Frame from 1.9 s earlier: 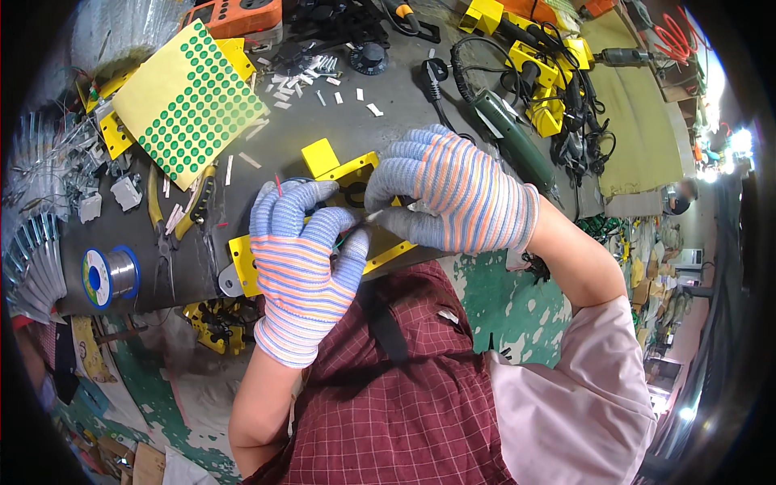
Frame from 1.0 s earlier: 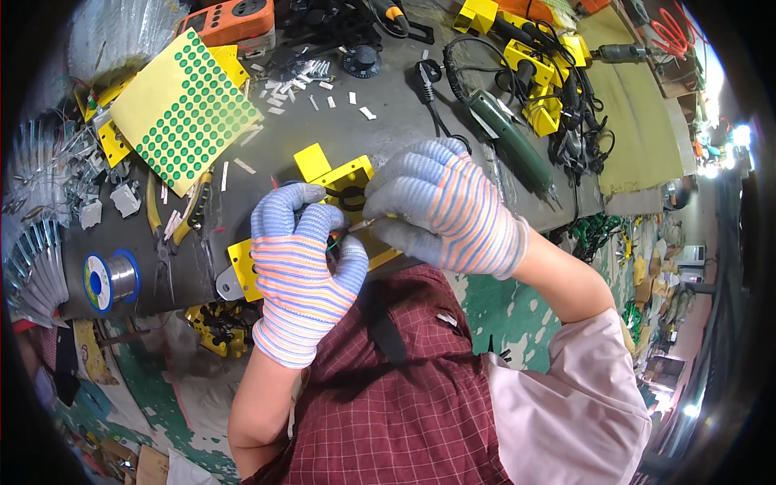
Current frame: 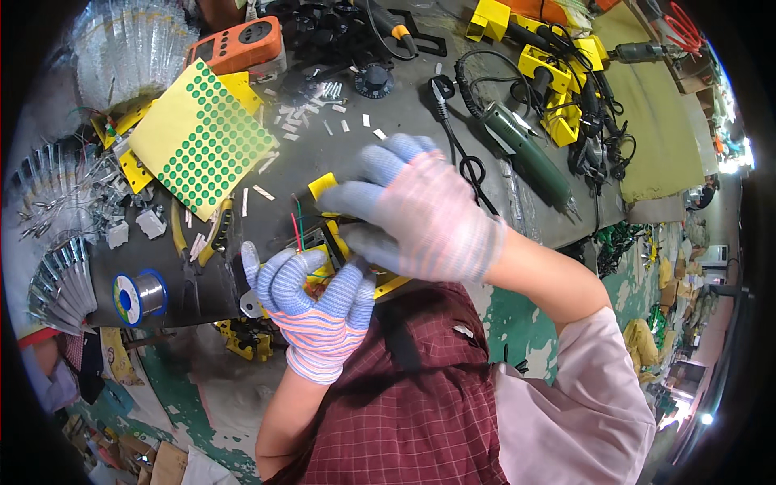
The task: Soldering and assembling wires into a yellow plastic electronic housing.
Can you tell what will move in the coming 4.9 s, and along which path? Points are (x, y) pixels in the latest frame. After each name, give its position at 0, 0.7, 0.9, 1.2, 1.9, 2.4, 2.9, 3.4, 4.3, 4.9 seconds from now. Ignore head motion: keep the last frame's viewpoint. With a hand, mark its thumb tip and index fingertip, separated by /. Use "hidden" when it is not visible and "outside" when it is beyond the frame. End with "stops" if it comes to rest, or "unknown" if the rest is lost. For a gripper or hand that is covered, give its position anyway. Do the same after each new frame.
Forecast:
thin power cord lead wire: hidden (331, 166) (332, 201) (331, 208) (332, 216) (340, 234) (353, 242) (348, 241) (351, 233) (372, 207)
left hand: (366, 279)/(355, 265) (333, 273)/(317, 251) (260, 203)/(265, 184) (287, 219)/(280, 203) (245, 200)/(230, 193) (268, 264)/(254, 252) (319, 276)/(292, 263) (328, 274)/(318, 263) (333, 238)/(326, 237) (133, 287)/(137, 256)
right hand: (355, 236)/(347, 206) (363, 181)/(353, 182) (359, 206)/(351, 206) (367, 181)/(360, 179) (367, 226)/(359, 219) (366, 234)/(357, 224) (372, 242)/(370, 240) (367, 245)/(362, 236) (372, 259)/(363, 236) (399, 227)/(389, 233)

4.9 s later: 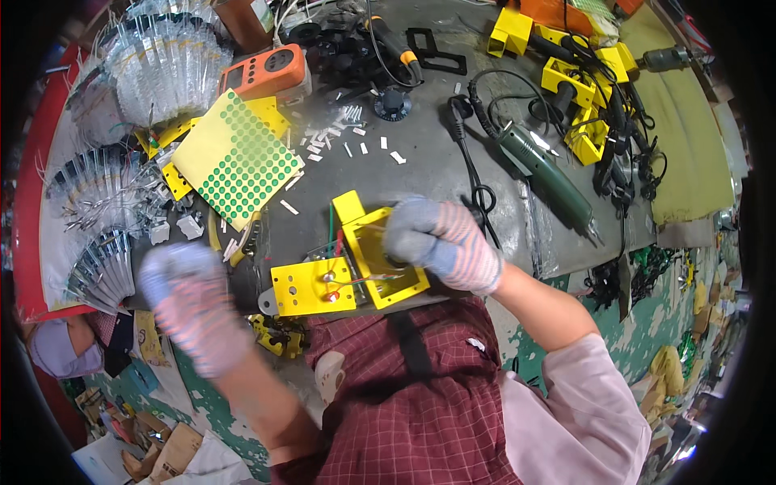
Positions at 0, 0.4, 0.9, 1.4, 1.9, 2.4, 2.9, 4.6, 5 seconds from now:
thin green wire: (331, 227) (331, 227) (323, 228) (338, 237) (365, 229) hidden hidden hidden hidden
thin red wire: (338, 246) (338, 246) (340, 254) (348, 259) (367, 254) hidden hidden (371, 237) (380, 237)
thin power cord lead wire: (373, 227) (397, 187) (388, 200) (379, 213) (371, 225) (376, 230) (380, 235) (390, 211) (387, 229)
left hand: (169, 279)/(174, 255) (246, 262)/(237, 244) (323, 237)/(330, 235) (334, 250)/(340, 248) (358, 242)/(358, 236) (367, 248)/(364, 236) (371, 256)/(368, 246) (371, 248)/(364, 244) (378, 248)/(373, 243)
right hand: (396, 247)/(390, 251) (397, 222)/(393, 208) (418, 227)/(410, 233) (421, 258)/(413, 247) (378, 236)/(382, 227) (386, 238)/(387, 229) (399, 239)/(368, 208) (411, 230)/(401, 226) (393, 235)/(395, 242)

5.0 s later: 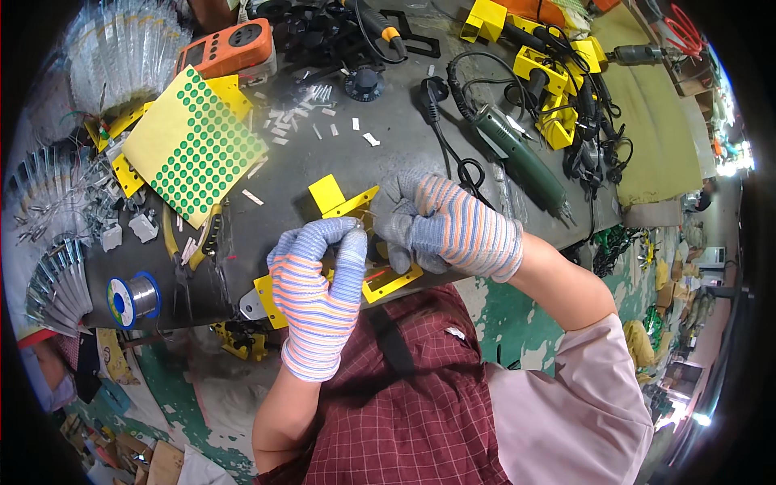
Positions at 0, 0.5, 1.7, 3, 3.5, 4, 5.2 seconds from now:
thin power cord lead wire: (370, 216) (370, 223) hidden hidden hidden hidden (347, 214)
left hand: (358, 238)/(351, 233) (361, 238)/(353, 231) (359, 235)/(351, 221) (358, 243)/(356, 229) (359, 231)/(350, 220) (357, 232)/(350, 225) (332, 254)/(319, 239)
right hand: (379, 222)/(378, 230) (375, 229)/(369, 226) (381, 235)/(380, 216) (380, 222)/(378, 205) (375, 229)/(373, 210) (373, 231)/(369, 210) (380, 261)/(373, 236)

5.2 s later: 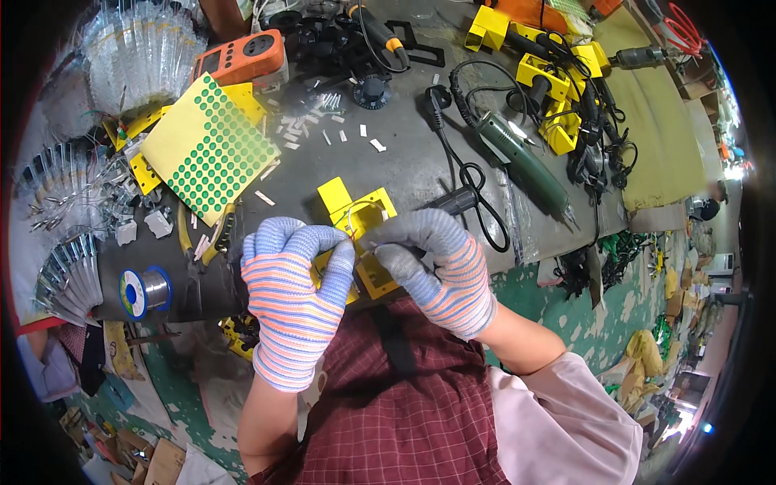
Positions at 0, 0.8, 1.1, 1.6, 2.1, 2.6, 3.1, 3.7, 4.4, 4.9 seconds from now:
small white insulating sleeve: (343, 136) (343, 136) (343, 136) (343, 136) (343, 136) (343, 136) (343, 136) (357, 168) (383, 229) hidden
thin red wire: hidden (337, 232) (342, 232) (358, 235) (375, 239) (367, 238) (387, 243) (362, 224) (372, 238) (369, 241)
thin power cord lead wire: (353, 215) (348, 212) (353, 210) (365, 214) (377, 218) (373, 218) (371, 220) (379, 220) (372, 219) hidden
left hand: (339, 252)/(327, 238) (337, 247)/(327, 244) (341, 245)/(332, 242) (366, 254)/(358, 240) (372, 253)/(358, 243) (366, 248)/(357, 238) (374, 255)/(373, 247) (367, 249)/(355, 242) (371, 250)/(361, 241) (377, 262)/(342, 252)
right hand: (384, 258)/(377, 235) (351, 261)/(351, 244) (357, 267)/(354, 245) (395, 246)/(384, 226) (407, 244)/(400, 209) (410, 241)/(402, 221) (384, 208)/(391, 205) (344, 145)/(344, 131) (398, 238)/(391, 226) (388, 254)/(372, 244)

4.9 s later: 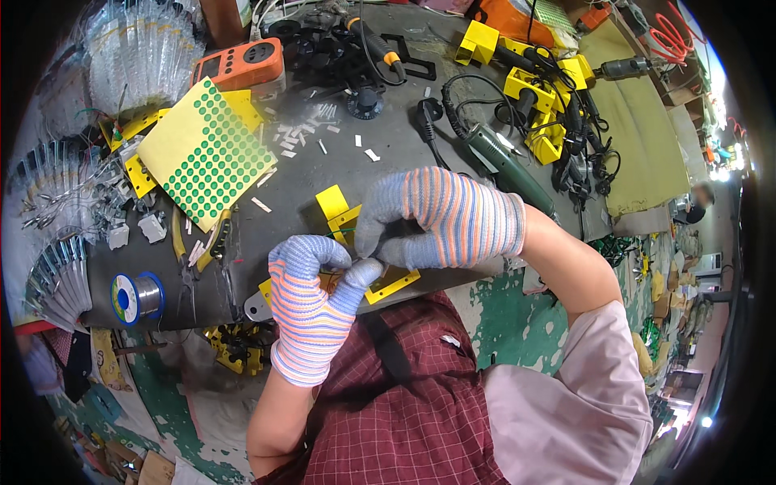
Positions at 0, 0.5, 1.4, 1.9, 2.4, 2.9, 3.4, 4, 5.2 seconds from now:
black and orange soldering iron: (378, 45) (378, 45) (378, 45) (378, 45) (378, 45) (378, 45) (378, 45) (573, 154) (561, 237)
length of solder wire: hidden hidden hidden (267, 397) (274, 362) (339, 419) (320, 348) (382, 316) (388, 282)
thin red wire: (367, 246) (364, 249) (341, 276) stops
left hand: (372, 267)/(339, 258) (365, 262)/(348, 247) (221, 345)/(196, 353) (206, 397)/(229, 395) (93, 283)/(105, 256) (214, 433)/(200, 426) (313, 362)/(302, 355) (376, 336)/(361, 334) (377, 302)/(382, 305)
right hand: (386, 259)/(369, 249) (378, 247)/(374, 224) (389, 383)/(378, 376) (296, 402)/(263, 369) (363, 392)/(348, 397) (368, 417)/(351, 409) (452, 106)/(438, 85) (553, 145)/(549, 131) (542, 249)/(555, 216)

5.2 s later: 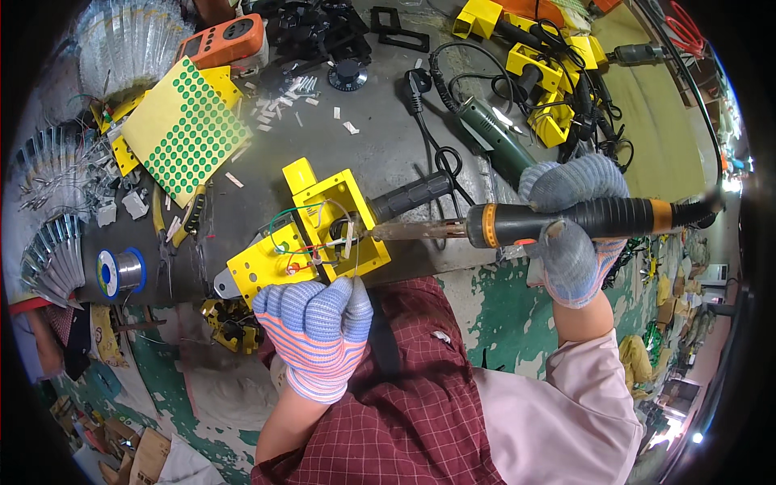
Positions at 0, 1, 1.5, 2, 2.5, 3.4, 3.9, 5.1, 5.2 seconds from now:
black and orange soldering iron: (552, 222) (569, 229) (630, 263) (609, 265) (607, 265) (620, 270) (546, 176) (441, 139) (444, 138)
length of solder wire: (356, 264) (363, 272) (323, 286) (332, 268) (329, 263) (330, 263) (323, 241) (325, 224) (323, 224)
left hand: (346, 285)/(346, 289) (351, 293)/(349, 296) (327, 306)/(305, 319) (338, 291)/(315, 298) (336, 288)/(313, 293) (333, 287)/(311, 289) (306, 249)/(289, 239) (319, 245)/(300, 228) (317, 243)/(298, 229)
right hand: (528, 237)/(547, 196) (558, 240)/(577, 194) (647, 277)/(649, 202) (599, 270)/(616, 207) (594, 280)/(645, 197) (628, 296)/(642, 211) (520, 188)/(552, 154) (398, 199)/(473, 95) (403, 185)/(478, 83)

